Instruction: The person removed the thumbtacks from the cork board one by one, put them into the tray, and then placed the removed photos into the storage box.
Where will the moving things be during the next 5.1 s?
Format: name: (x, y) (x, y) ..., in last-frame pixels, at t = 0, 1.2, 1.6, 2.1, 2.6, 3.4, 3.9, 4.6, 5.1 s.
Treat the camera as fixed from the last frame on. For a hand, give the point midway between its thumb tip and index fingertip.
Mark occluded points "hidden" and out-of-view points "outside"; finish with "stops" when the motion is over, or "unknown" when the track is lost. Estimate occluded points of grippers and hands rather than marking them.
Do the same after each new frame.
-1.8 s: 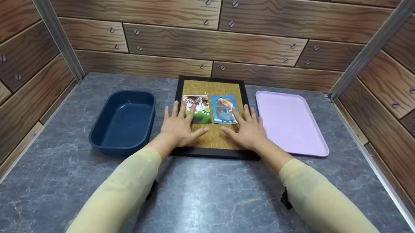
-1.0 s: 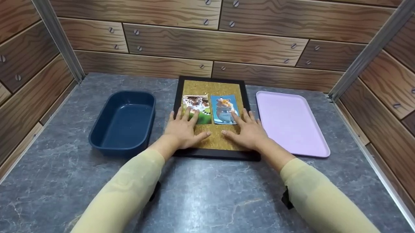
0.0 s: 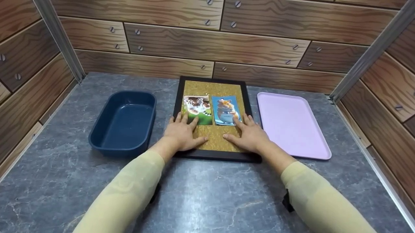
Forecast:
black-framed cork board with photos: (214, 115) (214, 118) (214, 120) (215, 122) (214, 124) (214, 128) (215, 131) (215, 134) (214, 138)
small metal thumbtack: (222, 99) (222, 101) (222, 102) (222, 104) (222, 106) (222, 109) (223, 111) (223, 114) (223, 117)
left hand: (209, 130) (210, 133) (210, 135) (210, 138) (210, 141) (210, 145) (210, 148) unknown

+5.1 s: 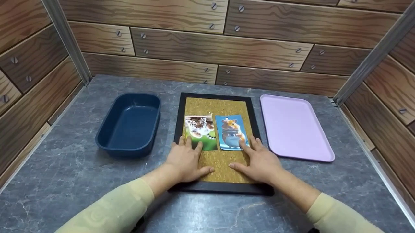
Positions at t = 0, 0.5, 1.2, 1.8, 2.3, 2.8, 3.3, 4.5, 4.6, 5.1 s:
left hand: (214, 156) (214, 159) (214, 158) (220, 159) (229, 161) (231, 163) stops

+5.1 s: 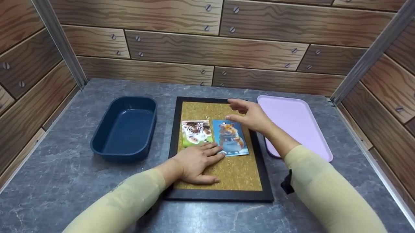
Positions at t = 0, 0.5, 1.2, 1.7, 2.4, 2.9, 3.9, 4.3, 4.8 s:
right hand: (232, 112) (234, 110) (231, 118) (230, 121) (228, 124) stops

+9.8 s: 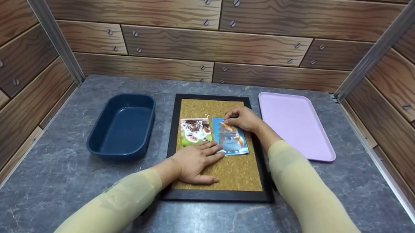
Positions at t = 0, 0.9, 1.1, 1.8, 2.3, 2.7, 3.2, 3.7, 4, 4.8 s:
small metal thumbtack: (223, 121) (224, 119) (224, 119) (225, 118) (227, 113) (235, 109) (245, 104) (256, 105) (260, 106) (270, 111)
right hand: (230, 124) (231, 123) (231, 123) (232, 121) (233, 116) (241, 112) (252, 109) (262, 109) (266, 111) (276, 116)

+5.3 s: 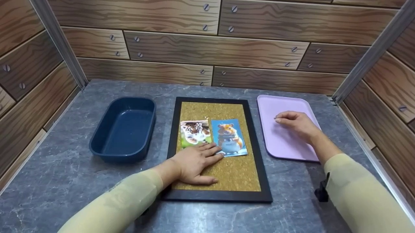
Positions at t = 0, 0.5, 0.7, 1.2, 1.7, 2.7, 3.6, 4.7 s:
small metal thumbtack: (274, 118) (274, 122) (274, 123) (273, 127) (271, 129) stops
right hand: (279, 123) (279, 126) (278, 127) (277, 130) (277, 132) (277, 132) (277, 127) (263, 114)

